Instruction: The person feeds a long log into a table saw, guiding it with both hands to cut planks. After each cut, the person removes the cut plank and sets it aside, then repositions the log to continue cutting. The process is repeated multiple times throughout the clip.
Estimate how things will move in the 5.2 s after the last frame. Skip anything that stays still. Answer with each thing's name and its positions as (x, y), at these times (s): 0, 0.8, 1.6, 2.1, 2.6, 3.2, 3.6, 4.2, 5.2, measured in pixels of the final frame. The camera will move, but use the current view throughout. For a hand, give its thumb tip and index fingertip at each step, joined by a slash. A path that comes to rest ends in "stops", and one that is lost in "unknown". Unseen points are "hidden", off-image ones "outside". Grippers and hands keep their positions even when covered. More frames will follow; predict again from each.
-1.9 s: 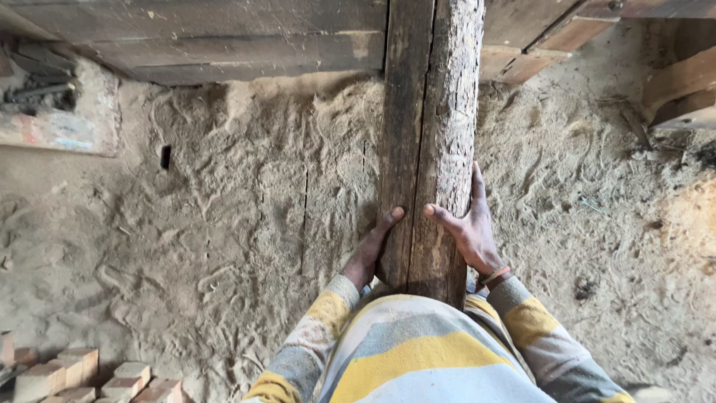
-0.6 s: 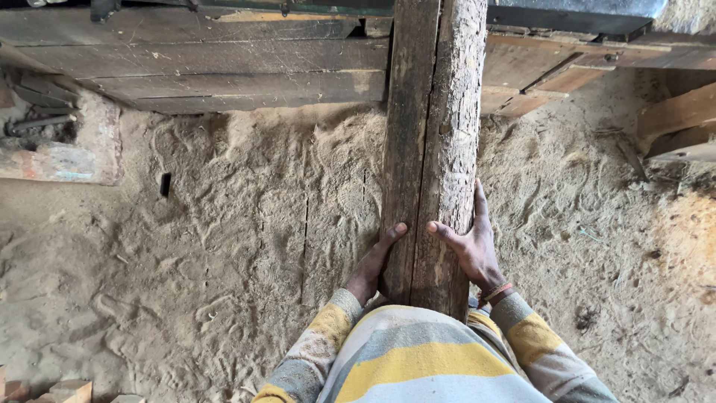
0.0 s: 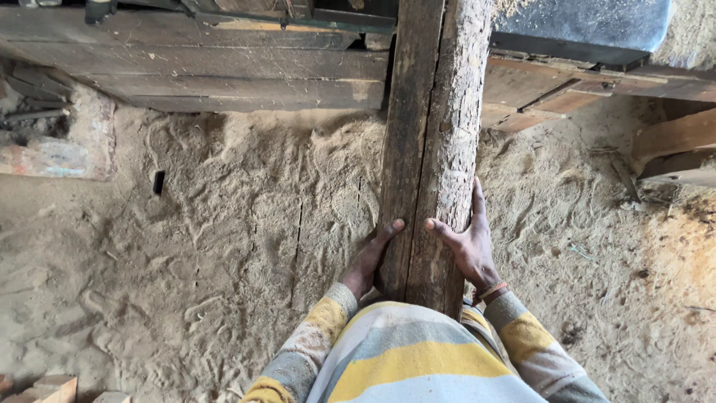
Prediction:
long bark-covered log: (434, 154) (438, 151) (440, 145) (441, 139) (441, 133) (450, 122) (451, 112) (462, 83) (487, 8)
left hand: (399, 228)/(395, 230) (399, 216)/(401, 219) (403, 208)/(407, 209) (402, 205)/(403, 211) (404, 196)/(408, 204) (411, 175)/(409, 186) (414, 163)/(412, 177) (426, 137)/(424, 153) (443, 60)/(440, 93)
right hand: (426, 226)/(479, 175) (431, 216)/(479, 168) (437, 206)/(482, 156) (434, 202)/(484, 151) (438, 192)/(487, 141) (445, 172)/(494, 121) (448, 160)/(495, 112) (463, 132)/(508, 86) (482, 48)/(532, 5)

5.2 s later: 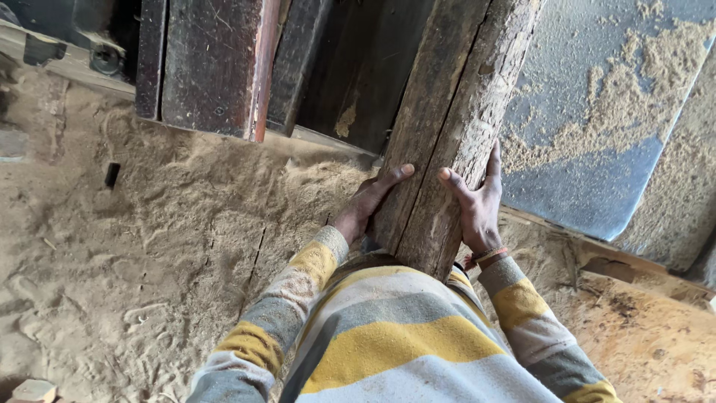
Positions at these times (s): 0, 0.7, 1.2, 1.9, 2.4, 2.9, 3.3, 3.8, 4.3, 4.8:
long bark-covered log: (456, 132) (483, 83) (488, 56) (489, 32) (485, 20) outside outside outside outside outside
left hand: (406, 173)/(403, 185) (431, 150)/(420, 148) (440, 107)/(422, 113) (449, 50)/(405, 77) (449, 15)/(426, 55) outside/(437, 16) (433, 9)/(430, 16) (434, 73)/(421, 45) (429, 67)/(413, 41) (423, 63)/(412, 36)
right hand: (443, 176)/(498, 138) (473, 129)/(513, 97) (483, 85)/(537, 63) (495, 24)/(548, 11) outside outside outside outside outside outside

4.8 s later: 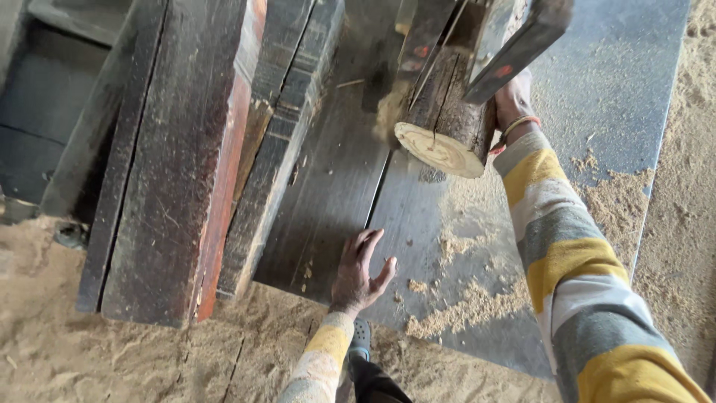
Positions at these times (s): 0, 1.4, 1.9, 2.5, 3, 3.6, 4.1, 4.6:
long bark-covered log: (450, 103) (479, 106) (443, 233) (408, 237) (406, 265) (419, 381) outside outside
left hand: (392, 258)/(379, 230) (369, 235)/(353, 203) (363, 296)/(369, 270) (363, 326)/(377, 294) (368, 367)/(376, 310) outside outside outside
right hand: (502, 60)/(493, 65) (473, 146)/(500, 140) (376, 350)/(451, 330) (433, 333)/(451, 305) (437, 332)/(425, 299) outside outside outside

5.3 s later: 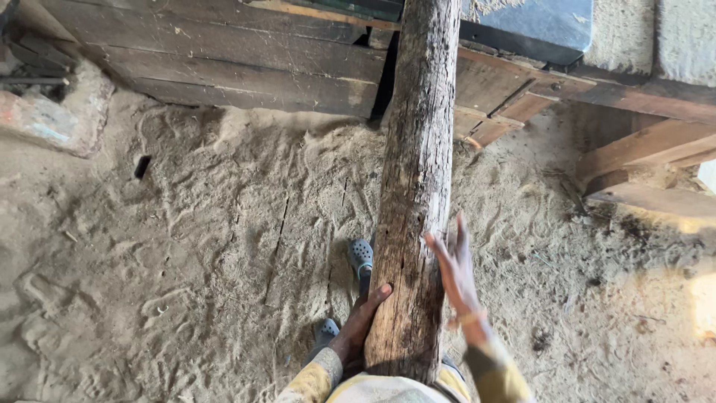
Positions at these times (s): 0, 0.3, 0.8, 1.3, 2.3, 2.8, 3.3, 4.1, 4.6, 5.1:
long bark-covered log: (418, 188) (417, 179) (414, 173) (414, 171) (416, 161) (415, 157) (415, 147) (416, 132) (416, 127) (419, 120)
left hand: (386, 289)/(396, 293) (384, 279)/(388, 280) (380, 273)/(372, 272) (382, 271)/(377, 266) (381, 259)/(364, 250) (380, 254)/(376, 248) (378, 241)/(379, 235) (381, 228)/(377, 224) (379, 223)/(377, 221) (389, 216)/(372, 212)
right hand: (433, 242)/(466, 218) (389, 167)/(450, 124) (388, 159)/(450, 113) (388, 156)/(449, 109) (388, 141)/(451, 92) (387, 134)/(451, 84) (388, 124)/(453, 75) (391, 108)/(458, 57) (395, 99)/(457, 49) (397, 88)/(457, 36)

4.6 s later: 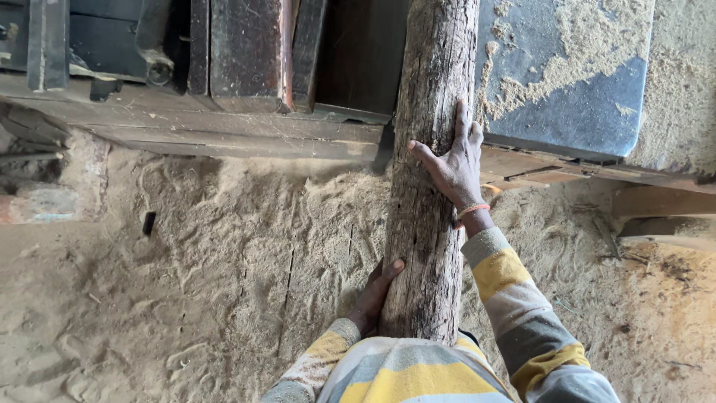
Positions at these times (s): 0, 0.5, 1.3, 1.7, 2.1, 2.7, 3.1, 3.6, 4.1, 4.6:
long bark-covered log: (432, 170) (434, 163) (440, 148) (446, 130) (459, 99) (489, 41) (496, 1) outside outside outside
left hand: (400, 265)/(396, 257) (409, 255)/(390, 246) (416, 238)/(393, 223) (425, 212)/(409, 207) (439, 173)/(426, 175) (470, 116)/(465, 114) (477, 75)/(472, 82) outside/(477, 17) outside/(473, 26) outside
right hand: (411, 147)/(469, 98) (413, 136)/(469, 86) (421, 117)/(479, 63) (434, 92)/(487, 49) (458, 105)/(501, 67) (486, 109)/(522, 76) (501, 54)/(531, 27) outside outside outside

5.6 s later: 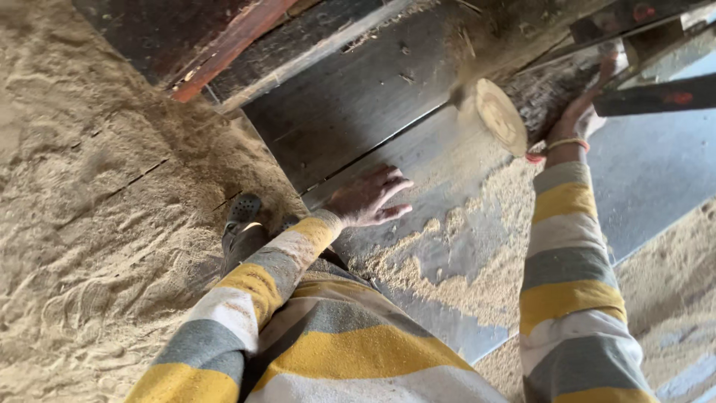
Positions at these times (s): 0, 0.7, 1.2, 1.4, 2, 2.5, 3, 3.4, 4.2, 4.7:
long bark-covered log: (554, 92) (592, 110) (516, 164) (431, 210) (311, 259) (293, 261) (316, 255) stops
wide dark reddish wooden beam: (185, 39) (185, 39) (185, 39) (185, 39) (185, 39) (185, 39) (185, 39) outside outside (54, 67)
left hand: (409, 209)/(409, 181) (373, 221)/(375, 193) (346, 219)/(356, 193) (331, 199)/(345, 185) (190, 266)/(224, 278) (133, 159)/(175, 168) outside/(77, 17) (48, 38)/(99, 62) (86, 23)/(122, 50) (82, 209)/(44, 158)
right hand: (610, 62)/(613, 52) (655, 79)/(619, 78) (523, 195)/(536, 189) (384, 265)/(420, 263) (186, 339)/(261, 338) (170, 297)/(214, 301) (236, 100)/(288, 113) (343, 37)/(368, 29) (148, 142)/(160, 130) (107, 82)/(187, 93)

